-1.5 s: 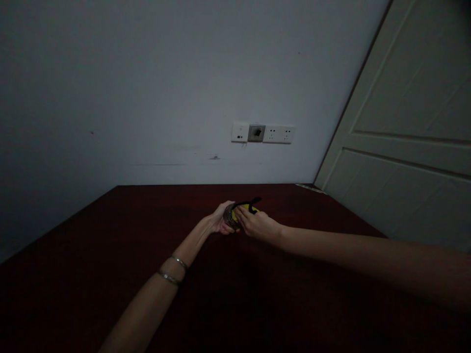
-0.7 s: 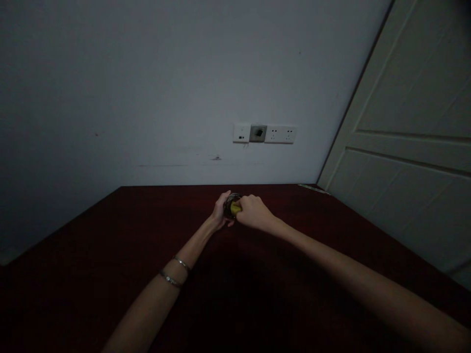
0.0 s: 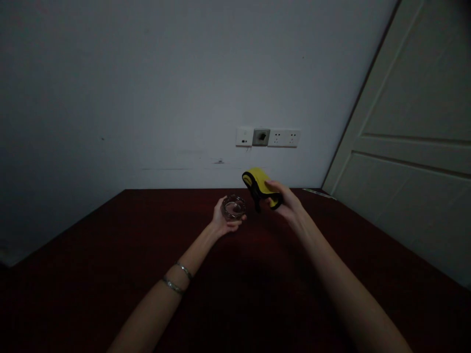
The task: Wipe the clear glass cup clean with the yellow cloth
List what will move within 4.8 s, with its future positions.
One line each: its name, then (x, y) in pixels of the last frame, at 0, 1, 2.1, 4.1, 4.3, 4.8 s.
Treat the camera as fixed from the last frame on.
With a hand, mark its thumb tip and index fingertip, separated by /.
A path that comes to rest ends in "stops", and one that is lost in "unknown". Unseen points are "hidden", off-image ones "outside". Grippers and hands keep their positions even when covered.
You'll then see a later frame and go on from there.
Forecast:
clear glass cup: (233, 208) (235, 214) (224, 204) (231, 203) (228, 203) (230, 209)
yellow cloth with black trim: (262, 188) (232, 201) (234, 198) (221, 211) (226, 214) (244, 210)
left hand: (228, 196)/(243, 207) (230, 202)/(246, 218) (215, 196)/(230, 202) (224, 204)/(233, 207) (221, 198)/(231, 201) (225, 198)/(238, 208)
right hand: (265, 183)/(256, 183) (246, 213)/(228, 200) (248, 211)/(230, 197) (236, 223)/(216, 210) (242, 221)/(221, 213) (262, 211)/(239, 207)

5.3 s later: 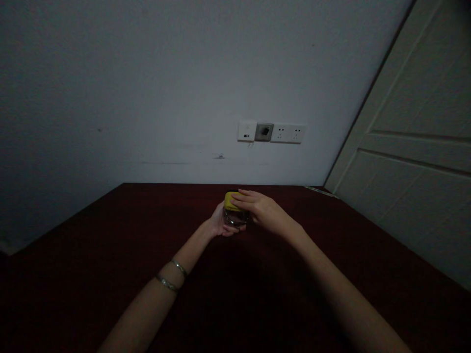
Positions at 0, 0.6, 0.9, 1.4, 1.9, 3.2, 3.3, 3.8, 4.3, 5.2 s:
clear glass cup: (235, 212) (224, 203) (222, 201) (226, 201) (234, 210) (225, 201) (225, 201) (227, 200) (228, 202) (231, 208)
yellow cloth with black trim: (234, 202) (238, 199) (234, 204) (262, 194) (255, 191) (235, 200) (234, 201) (231, 209) (226, 201) (248, 196)
left hand: (236, 200)/(246, 218) (218, 193)/(234, 202) (214, 192)/(228, 198) (220, 193)/(236, 200) (232, 197)/(246, 212) (215, 191)/(231, 195) (215, 192)/(232, 195) (216, 192)/(228, 195) unknown
right hand: (249, 212)/(229, 203) (253, 209)/(233, 197) (247, 216)/(232, 207) (267, 198)/(254, 185) (255, 196)/(249, 183) (244, 213)/(233, 197) (243, 214)/(233, 201) (238, 217)/(226, 210) (238, 213)/(222, 197) (257, 201)/(238, 191)

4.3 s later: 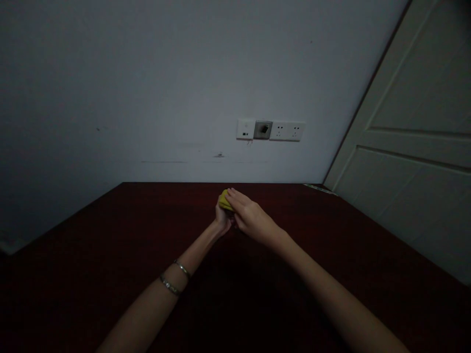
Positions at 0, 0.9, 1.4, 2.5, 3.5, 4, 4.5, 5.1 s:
yellow cloth with black trim: (226, 201) (248, 195) (240, 198) (255, 197) (252, 204) stops
right hand: (238, 212)/(222, 196) (257, 200)/(238, 191) (253, 206)/(234, 194) (257, 195)/(252, 181) (253, 198)/(249, 189) (250, 198)/(247, 191) (251, 201)/(247, 192) (250, 203)/(246, 193)

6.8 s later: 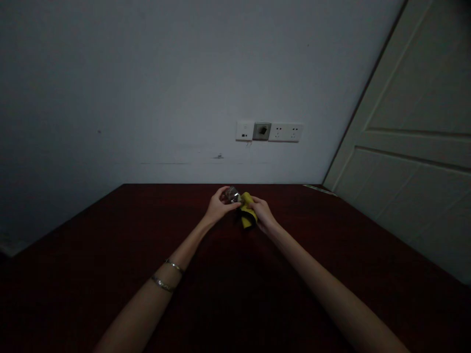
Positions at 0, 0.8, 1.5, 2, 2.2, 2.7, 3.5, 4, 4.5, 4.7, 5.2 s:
clear glass cup: (232, 197) (234, 197) (236, 198) (237, 200) (237, 200) (237, 199) (237, 198) (244, 201) (239, 200) stops
yellow cloth with black trim: (247, 211) (254, 204) (256, 198) (254, 198) (254, 198) (254, 198) (269, 192) (256, 195) (254, 196) (249, 196) (245, 195)
left hand: (240, 205)/(231, 189) (239, 205)/(232, 191) (239, 209)/(234, 194) (241, 214)/(234, 196) (241, 214)/(233, 196) (242, 214)/(235, 195) (243, 213)/(236, 191) (248, 217)/(242, 193) (248, 215)/(239, 190) (246, 214)/(236, 189) (249, 211)/(240, 189)
right hand: (247, 206)/(243, 198) (256, 203)/(255, 199) (257, 193)/(255, 187) (256, 193)/(251, 183) (256, 193)/(251, 183) (255, 194)/(251, 183) (263, 187)/(261, 179) (261, 199)/(245, 180) (259, 202)/(242, 183) (250, 201)/(240, 186) (240, 199)/(236, 191)

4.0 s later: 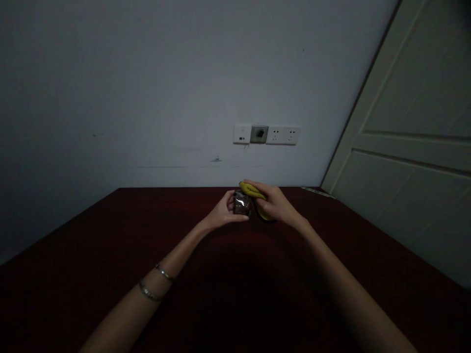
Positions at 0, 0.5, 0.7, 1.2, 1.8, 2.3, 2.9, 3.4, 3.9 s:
yellow cloth with black trim: (255, 197) (253, 198) (248, 198) (244, 197) (247, 201) (248, 200) (252, 203) (253, 204) (250, 201)
left hand: (246, 220)/(241, 195) (247, 218)/(238, 192) (245, 217)/(234, 191) (248, 214)/(238, 191) (248, 220)/(240, 191) (247, 220)/(241, 190) (246, 221)/(240, 188) (248, 215)/(244, 191) (247, 209)/(241, 197)
right hand: (260, 200)/(244, 181) (258, 204)/(241, 184) (249, 203)/(238, 187) (238, 201)/(234, 192) (240, 194)/(237, 187) (242, 192)/(240, 184) (248, 187)/(245, 184) (250, 185)/(245, 184) (245, 188)/(242, 183)

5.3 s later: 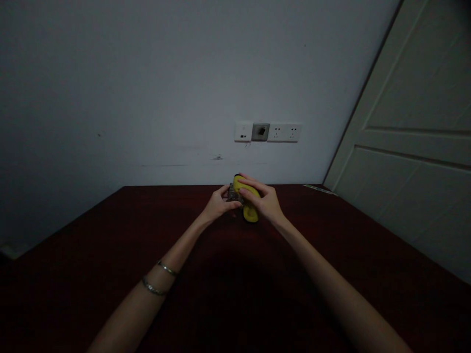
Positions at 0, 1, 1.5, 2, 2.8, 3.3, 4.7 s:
left hand: (243, 205)/(239, 190) (246, 208)/(242, 187) (244, 211)/(240, 189) (243, 212)/(237, 194) (242, 210)/(239, 193) (238, 207)/(239, 194) (233, 211)/(238, 200)
right hand: (242, 191)/(239, 182) (242, 192)/(236, 181) (239, 200)/(233, 189) (236, 202)/(230, 192) (242, 192)/(239, 182) (242, 192)/(239, 182) (237, 204)/(244, 180)

